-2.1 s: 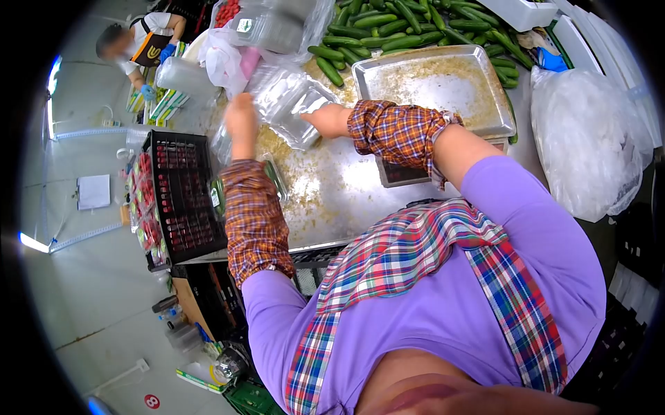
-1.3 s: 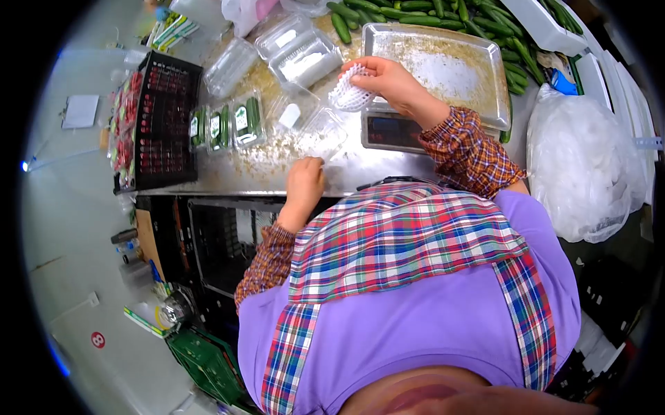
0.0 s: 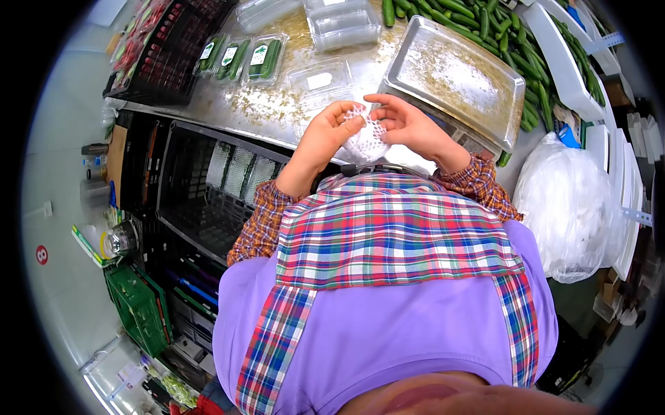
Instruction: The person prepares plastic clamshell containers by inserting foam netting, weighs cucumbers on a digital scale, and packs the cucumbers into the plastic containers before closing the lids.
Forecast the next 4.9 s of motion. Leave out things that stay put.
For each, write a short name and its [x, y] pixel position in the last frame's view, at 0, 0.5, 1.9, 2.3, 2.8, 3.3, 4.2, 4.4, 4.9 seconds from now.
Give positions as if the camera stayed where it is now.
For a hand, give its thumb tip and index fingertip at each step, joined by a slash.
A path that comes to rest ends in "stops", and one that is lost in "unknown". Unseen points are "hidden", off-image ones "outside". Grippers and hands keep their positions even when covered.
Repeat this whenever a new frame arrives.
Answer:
white foam net: [365, 137] [373, 141] [322, 105] [324, 124] [321, 119] [314, 125] [322, 121] [310, 105] [425, 186]
left hand: [359, 119]/[362, 111] [351, 124]/[361, 133] [281, 102]/[276, 102] [304, 113]/[295, 115] [301, 119]/[303, 118] [292, 121]/[293, 115] [322, 128]/[320, 119] [333, 105]/[328, 101] [438, 135]/[435, 144]
right hand: [383, 137]/[364, 107] [381, 115]/[364, 119] [373, 78]/[375, 70] [349, 103]/[340, 105] [342, 112]/[337, 109] [347, 109]/[347, 109] [342, 121]/[342, 119] [331, 125]/[331, 105] [459, 210]/[456, 198]

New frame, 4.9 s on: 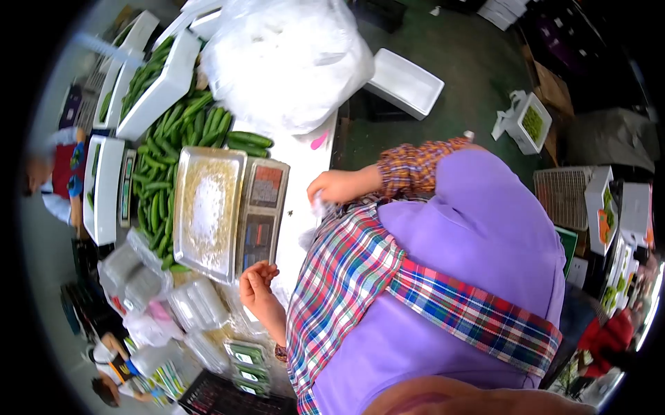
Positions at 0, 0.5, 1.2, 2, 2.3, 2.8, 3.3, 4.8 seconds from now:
white foam net: [320, 209] [391, 155] [405, 139] [405, 139] hidden hidden hidden hidden
white foam net: hidden hidden hidden [243, 76] [212, 266] [223, 334] [233, 340] [164, 387]
left hand: [250, 272]/[260, 266] [300, 225]/[308, 231] [294, 236]/[302, 238] [266, 269]/[268, 263] [245, 266]/[230, 262] [234, 309]/[234, 306] [245, 299]/[247, 296] [242, 374]/[258, 367]
right hand: [319, 200]/[309, 207] [398, 142]/[396, 144] [309, 7]/[303, 5] [249, 61]/[233, 68] [237, 233]/[226, 224] [249, 287]/[252, 286] [250, 287]/[221, 304] [222, 330]/[239, 332]

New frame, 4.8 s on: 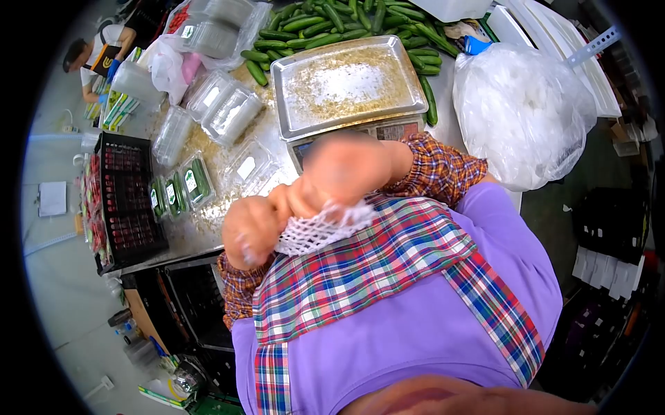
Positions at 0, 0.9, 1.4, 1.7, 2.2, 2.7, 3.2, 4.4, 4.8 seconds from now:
white foam net: [317, 229] [247, 211] [259, 208] [258, 208] [282, 184] [264, 179] [264, 179] hidden hidden
dark green cucumber: hidden hidden hidden hidden hidden hidden [389, 0] [314, 91] [315, 89]
left hand: [247, 241]/[263, 250] [243, 212]/[234, 205] [254, 212]/[251, 205] [248, 214]/[247, 209] [277, 192]/[271, 191] [268, 195]/[261, 196] [232, 158]/[232, 161] [313, 110]/[300, 91] [312, 107]/[301, 90]
right hand: [325, 198]/[319, 215] [270, 179]/[266, 180] [275, 182]/[272, 181] [280, 180]/[280, 179] [284, 158]/[279, 155] [402, 23]/[413, 18] outside [444, 55]/[434, 47] [434, 36]/[432, 31]

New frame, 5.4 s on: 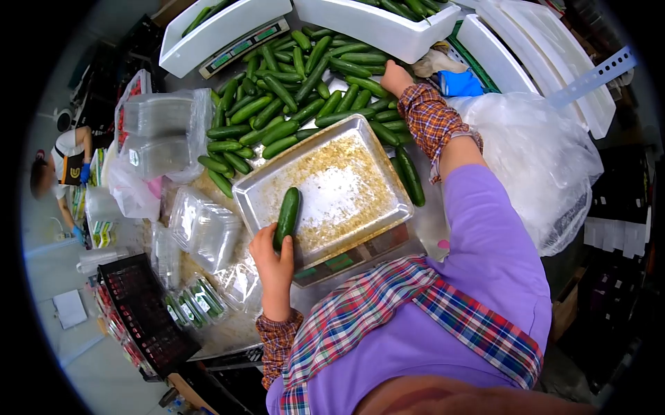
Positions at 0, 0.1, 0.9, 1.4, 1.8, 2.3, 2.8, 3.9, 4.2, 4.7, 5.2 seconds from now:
light green cucumber: [368, 70] [366, 70] [347, 56] [301, 62] outside hidden hidden hidden hidden hidden hidden
green cucumber: hidden hidden hidden hidden hidden hidden hidden [268, 139] [276, 110] [300, 87] [300, 160]
left hand: [286, 239]/[274, 226] [282, 241]/[272, 228] [272, 244]/[261, 233] [274, 243]/[265, 234] [273, 243]/[265, 234] [280, 242]/[265, 228] [283, 241]/[267, 226] [231, 207]/[225, 202] [226, 177]/[218, 170] [251, 141]/[243, 132] [252, 152]/[244, 144]
right hand: [385, 75]/[388, 67] [383, 74]/[387, 67] [371, 41]/[373, 48] [321, 40]/[322, 51] outside/[232, 4] [297, 77]/[300, 78] [268, 121]/[253, 118] [287, 136]/[289, 121] [295, 110]/[303, 97] [315, 85]/[326, 92] [316, 160]/[333, 160]

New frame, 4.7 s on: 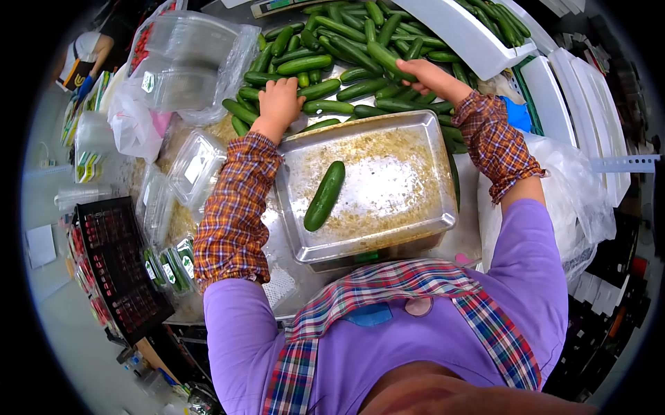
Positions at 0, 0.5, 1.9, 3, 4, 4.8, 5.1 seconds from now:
dark green cucumber: [324, 195] [324, 195] [324, 195] [327, 174] [263, 292] [258, 292] [268, 289]
green cucumber: [390, 60] [377, 138] [328, 219] [341, 191] [276, 297] stops
green cucumber: hidden hidden [472, 223] [452, 110] hidden hidden hidden
left hand: [301, 98]/[293, 85] [295, 110]/[289, 98] [230, 251]/[223, 237] [338, 199]/[311, 176] [249, 304]/[230, 299] [285, 274]/[282, 272] [268, 288]/[268, 288]
right hand: [397, 64]/[401, 75] [392, 144]/[401, 148] [481, 225]/[462, 216] [455, 119]/[449, 102] [299, 306]/[289, 297] [325, 302]/[322, 297] [335, 304]/[331, 299]

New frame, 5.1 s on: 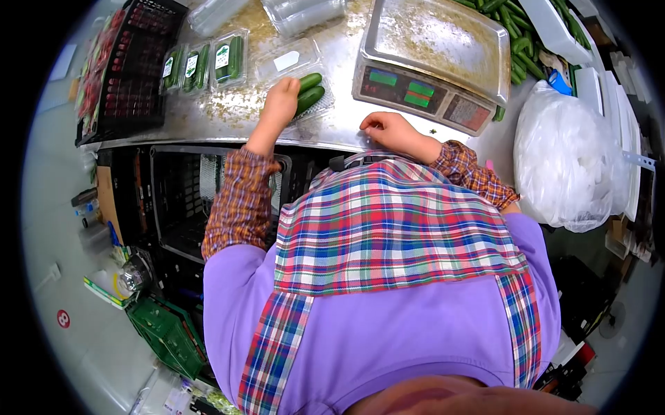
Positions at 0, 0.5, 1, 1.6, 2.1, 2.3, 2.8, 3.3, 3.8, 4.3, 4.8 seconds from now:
clear plastic clamshell container with label: [295, 77] [295, 77] [301, 77] [303, 73] [297, 76] [297, 91] [309, 101] [305, 106] [305, 106] [305, 99] [306, 93]
green cucumber: [306, 101] [306, 101] [310, 99] [308, 101] [306, 104] [313, 112] [313, 110] [306, 117] [307, 116] [306, 110] [305, 101]
left hand: [301, 86]/[299, 92] [347, 155]/[339, 154] [292, 115]/[282, 88] [279, 99]/[268, 83] [234, 75]/[253, 79] [238, 81]/[255, 83] [287, 124]/[282, 106] [276, 133]/[269, 119] [275, 137]/[280, 126] [275, 127]/[275, 121] [278, 117]/[274, 112]
right hand: [367, 132]/[362, 129] [375, 132]/[370, 130] [357, 124]/[349, 97] [353, 123]/[346, 97] [350, 119]/[346, 90] [348, 112]/[351, 86] [351, 90]/[348, 106] [343, 112]/[345, 112] [343, 116]/[345, 115] [342, 112]/[344, 109] [340, 113]/[344, 108]

